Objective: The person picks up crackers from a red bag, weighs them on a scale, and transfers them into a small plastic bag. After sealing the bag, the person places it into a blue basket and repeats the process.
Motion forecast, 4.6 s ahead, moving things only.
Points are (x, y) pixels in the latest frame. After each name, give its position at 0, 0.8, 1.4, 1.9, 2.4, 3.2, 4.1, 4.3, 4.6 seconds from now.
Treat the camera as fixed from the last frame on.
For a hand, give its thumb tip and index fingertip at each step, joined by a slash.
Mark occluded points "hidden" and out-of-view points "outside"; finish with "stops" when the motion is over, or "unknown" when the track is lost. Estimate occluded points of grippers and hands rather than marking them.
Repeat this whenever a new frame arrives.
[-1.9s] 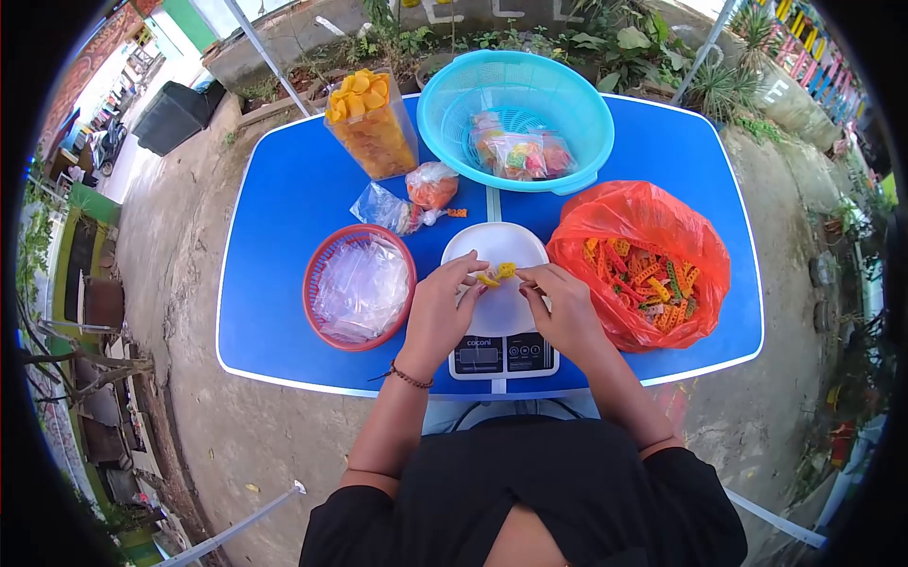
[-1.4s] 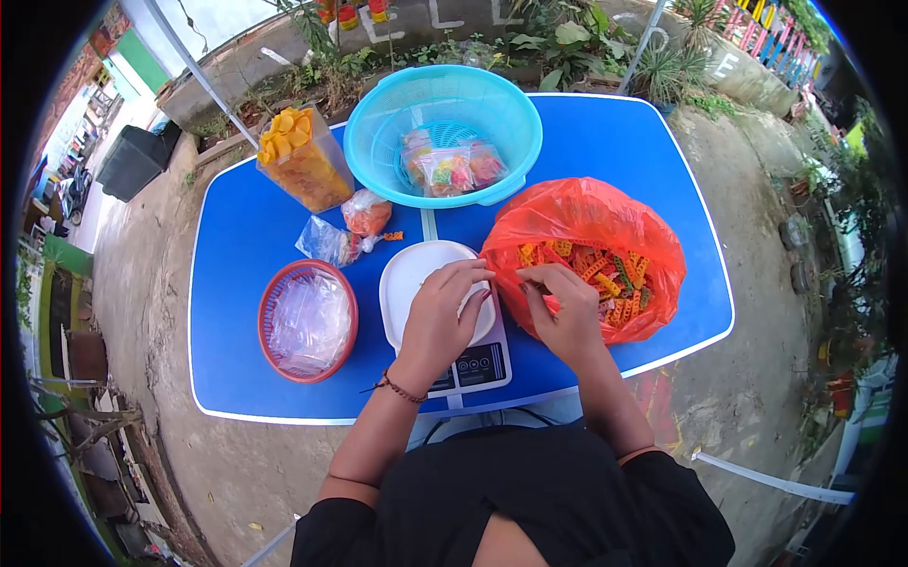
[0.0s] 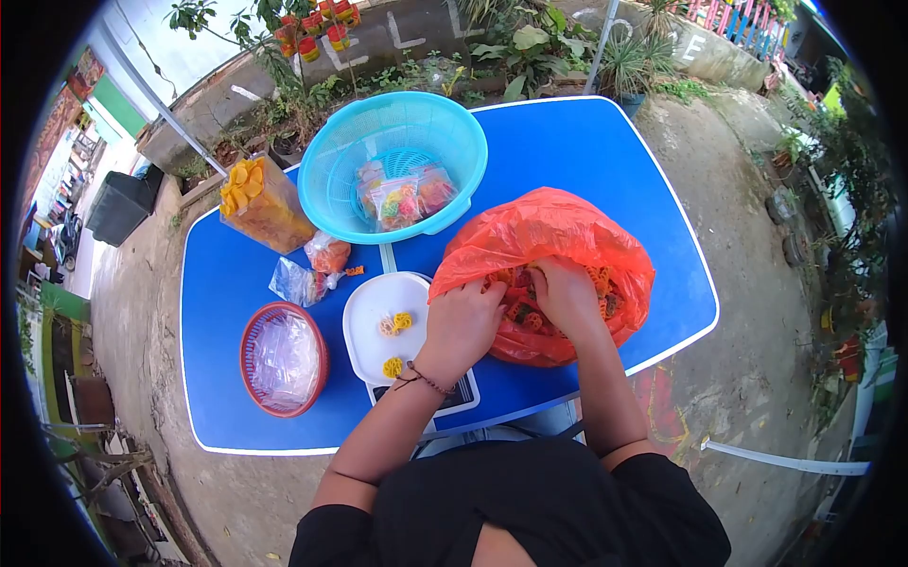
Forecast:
yellow wheel-shaped cracker: (393, 367) (393, 367) (393, 367) (393, 367) (391, 357) (390, 340) stops
yellow wheel-shaped cracker: hidden hidden (435, 330) (402, 337) (414, 338) stops
left hand: (502, 309)/(499, 295) (500, 309)/(500, 283) (388, 338)/(386, 323) (380, 347)/(376, 335) (389, 366)/(379, 356) (493, 349)/(492, 329) (280, 380)/(269, 371) stops
right hand: (535, 273)/(533, 263) (537, 290)/(534, 273) (435, 339)/(430, 321) (404, 347)/(389, 330) (417, 349)/(411, 336) (524, 310)/(518, 295) (296, 371)/(288, 363) (294, 367)/(286, 358) (294, 361)/(290, 357)

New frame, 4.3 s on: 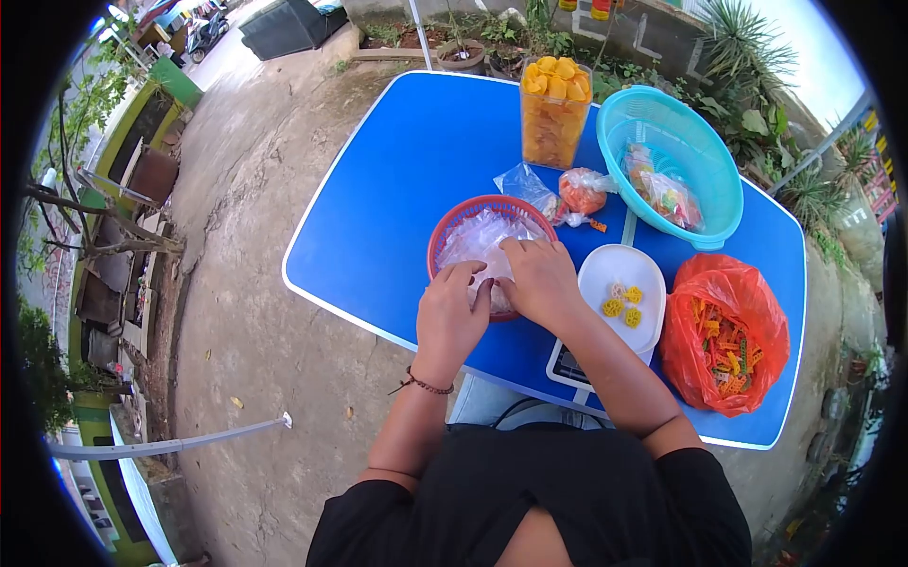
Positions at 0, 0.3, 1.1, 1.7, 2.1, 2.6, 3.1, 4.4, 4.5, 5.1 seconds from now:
yellow wheel-shaped cracker: (613, 308) (613, 308) (613, 308) (626, 313) (635, 317) (630, 317) (622, 321) hidden hidden hidden
yellow wheel-shaped cracker: (631, 318) (631, 318) (637, 318) (614, 313) (591, 339) (580, 348) hidden hidden hidden (591, 350)
pale wheel-shaped cracker: (617, 291) (617, 291) (617, 291) (617, 291) (617, 291) (617, 291) (617, 291) (628, 312) (626, 315) (608, 308)
small clear zip bag: hidden (491, 270) (581, 300) (596, 328) (606, 321) (598, 332) (601, 333) (606, 324) (607, 325) (612, 332)
left hand: (485, 282)/(479, 268) (485, 281)/(478, 266) (578, 295)/(582, 288) (609, 330)/(606, 307) (605, 310)/(608, 294) (612, 326)/(608, 310) (616, 339)/(615, 315) (617, 330)/(614, 307) (618, 333)/(617, 310) (618, 326)/(624, 311)
right hand: (509, 274)/(509, 260) (513, 268)/(512, 262) (626, 306)/(618, 291) (630, 321)/(637, 305) (647, 320)/(647, 306) (641, 326)/(643, 312) (638, 327)/(638, 316) (647, 313)/(652, 304) (643, 319)/(645, 314) (635, 339)/(637, 329)

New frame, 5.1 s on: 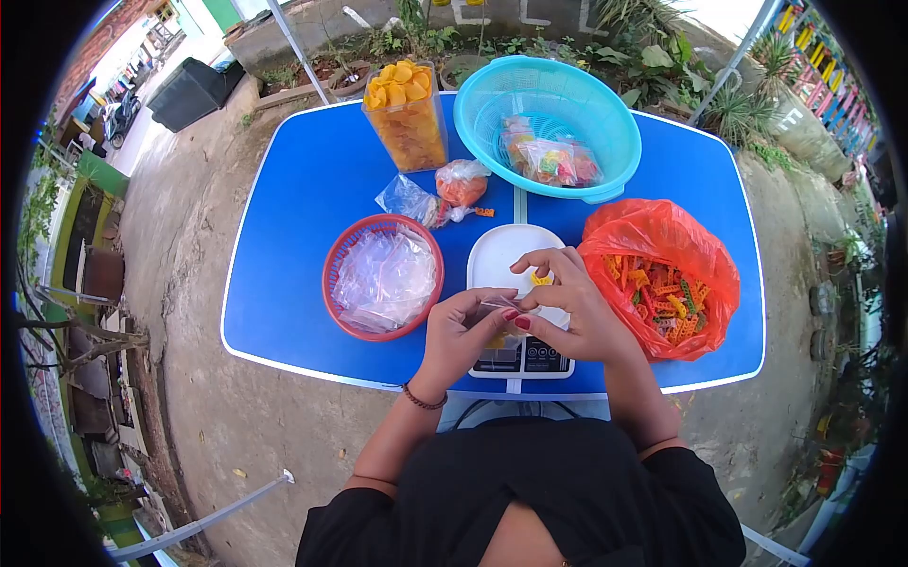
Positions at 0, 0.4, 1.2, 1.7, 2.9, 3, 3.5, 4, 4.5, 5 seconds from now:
yellow wheel-shaped cracker: (541, 279) (539, 276) (524, 315) (521, 330) hidden hidden hidden hidden hidden hidden
small clear zip bag: (501, 320) (493, 302) (509, 316) (506, 324) (521, 318) (521, 318) (518, 325) (523, 328) stops
left hand: (507, 312)/(513, 294) (477, 282)/(493, 271) (513, 310)/(519, 295) (495, 295)/(516, 288) (511, 316)/(510, 310) (507, 316)/(506, 308) (513, 319)/(508, 317) (521, 327)/(515, 324) (527, 330)/(527, 324) (518, 322)/(526, 316)
right hand: (526, 321)/(525, 311) (550, 286)/(541, 269) (538, 311)/(537, 300) (536, 308)/(536, 291) (540, 318)/(545, 313) (540, 320)/(545, 313) (533, 328)/(536, 323) (544, 328)/(547, 328) (549, 329)/(554, 327) (558, 324)/(567, 323)

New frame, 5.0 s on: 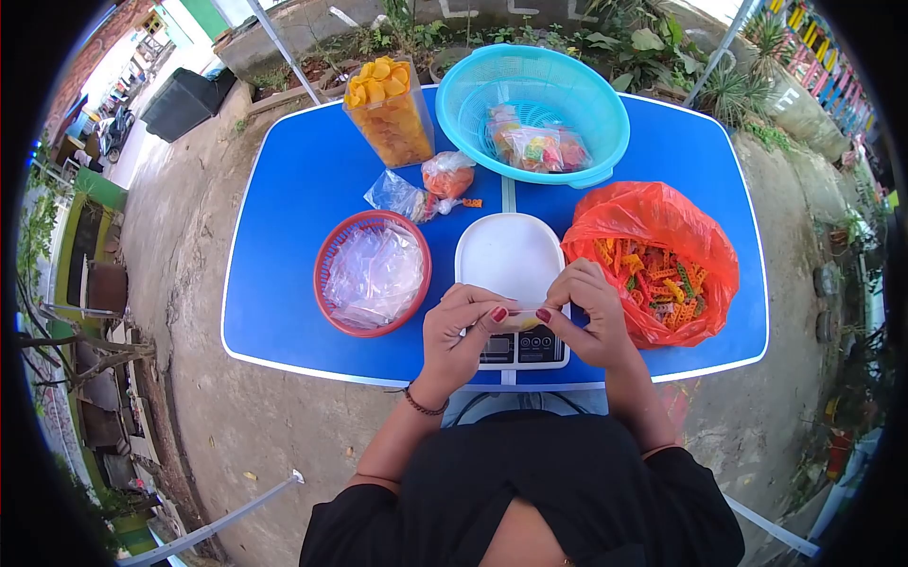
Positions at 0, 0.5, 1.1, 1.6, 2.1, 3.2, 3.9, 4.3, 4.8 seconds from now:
yellow wheel-shaped cracker: hidden (547, 285) (541, 137) hidden hidden hidden hidden hidden hidden
yellow wheel-shaped cracker: hidden (535, 308) (530, 154) hidden hidden hidden hidden hidden hidden
small clear zip bag: (521, 318) (525, 274) (526, 137) (502, 135) stops
small clear zip bag: hidden hidden hidden hidden (366, 289) (479, 267) (617, 285) (616, 296) (615, 305)
left hand: (502, 312)/(512, 305) (520, 308)/(504, 259) (525, 166)/(522, 131) (474, 234)/(468, 195) (358, 298)/(352, 277) (469, 259)/(480, 250) (620, 257)/(627, 256) (621, 276)/(627, 266) (619, 291)/(625, 271)
right hand: (544, 312)/(554, 312) (552, 294)/(571, 268) (553, 169)/(549, 152) (487, 212)/(477, 197) (392, 293)/(383, 281) (484, 278)/(492, 278) (662, 272)/(655, 257) (655, 305)/(641, 289) (658, 271)/(649, 254)

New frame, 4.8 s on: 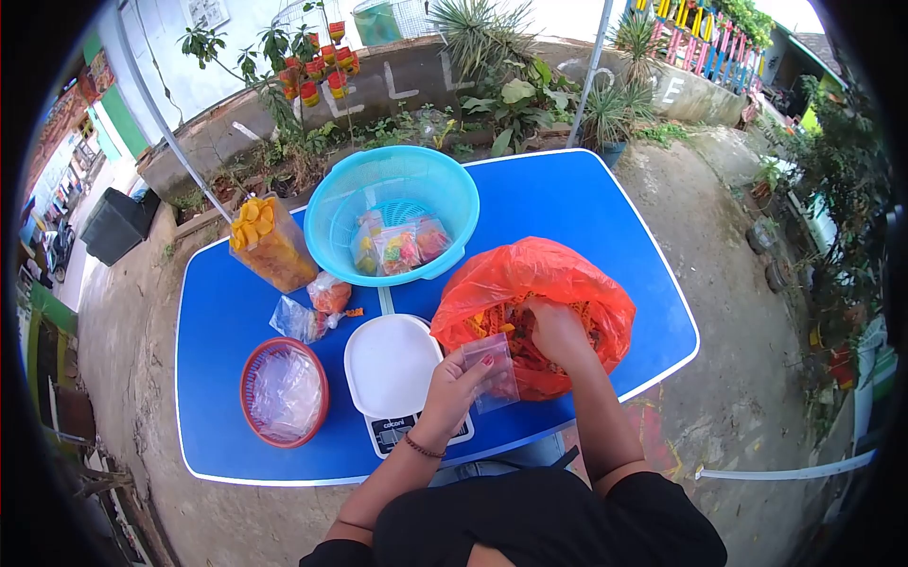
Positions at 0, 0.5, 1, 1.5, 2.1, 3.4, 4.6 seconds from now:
small orange cracker: hidden hidden hidden (513, 333) (491, 385) (510, 400) (509, 400)
left hand: (489, 360)/(494, 339) (489, 362)/(497, 342) (485, 360)/(496, 343) (498, 364)/(498, 354) (492, 352)/(499, 343) (479, 356)/(497, 346) (489, 356)/(507, 355)
right hand: (540, 323)/(527, 311) (518, 321)/(515, 296) (529, 323)/(521, 304) (522, 337)/(525, 323) (535, 329)/(529, 322) (536, 350)/(530, 341) (530, 351)/(519, 343)

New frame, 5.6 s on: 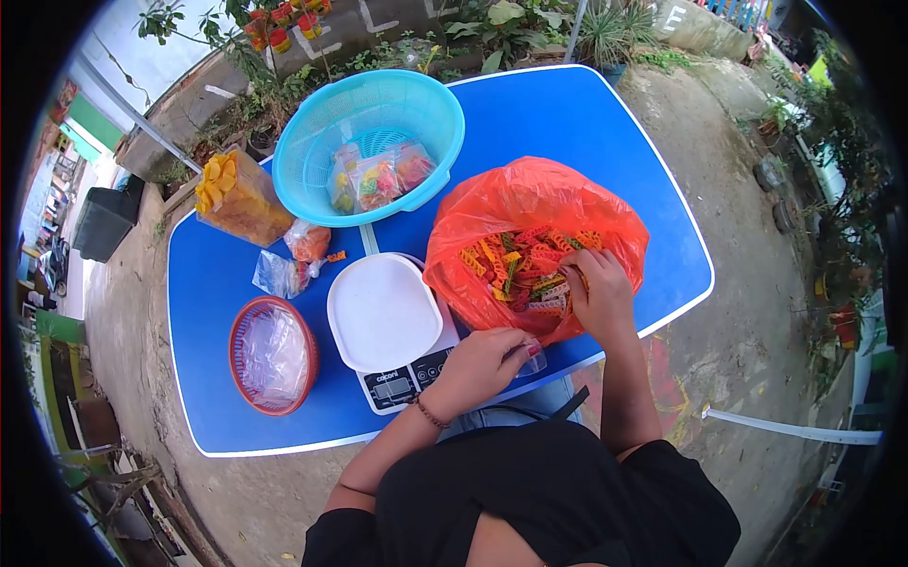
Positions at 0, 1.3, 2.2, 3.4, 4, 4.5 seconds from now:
right hand: (569, 270)/(570, 265) (530, 301)/(518, 289) (536, 292)/(518, 279) (527, 310)/(514, 291) (534, 283)/(533, 275) (552, 287)/(549, 281)

